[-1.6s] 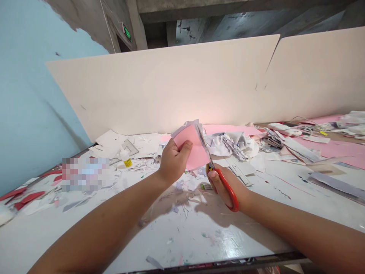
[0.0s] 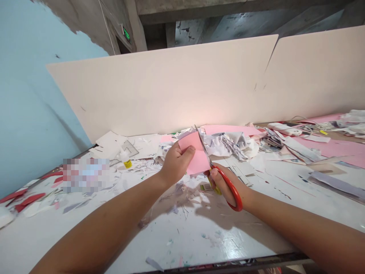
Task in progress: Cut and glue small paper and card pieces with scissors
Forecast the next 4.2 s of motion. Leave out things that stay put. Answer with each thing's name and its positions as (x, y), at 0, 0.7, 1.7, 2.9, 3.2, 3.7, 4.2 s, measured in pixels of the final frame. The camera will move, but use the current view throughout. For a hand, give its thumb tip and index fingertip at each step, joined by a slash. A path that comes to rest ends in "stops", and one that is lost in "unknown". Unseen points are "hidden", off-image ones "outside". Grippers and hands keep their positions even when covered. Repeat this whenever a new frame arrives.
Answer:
red-handled scissors: (215, 170) (214, 167) (230, 158) (234, 154) (234, 154) (231, 157) (229, 160)
pink card with paper stack: (194, 153) (192, 152) (200, 181) (203, 170) (201, 170) (198, 176) (199, 176)
left hand: (195, 146)/(193, 153) (192, 144)/(189, 152) (206, 177)/(205, 175) (201, 174)/(195, 171) (199, 170)/(194, 171) (197, 178)/(195, 176) (206, 172)/(201, 172)
right hand: (210, 169)/(212, 181) (210, 166)/(219, 183) (212, 167)/(213, 163) (217, 161)/(220, 158) (216, 161)/(220, 159) (211, 165)/(216, 162) (211, 167)/(216, 166)

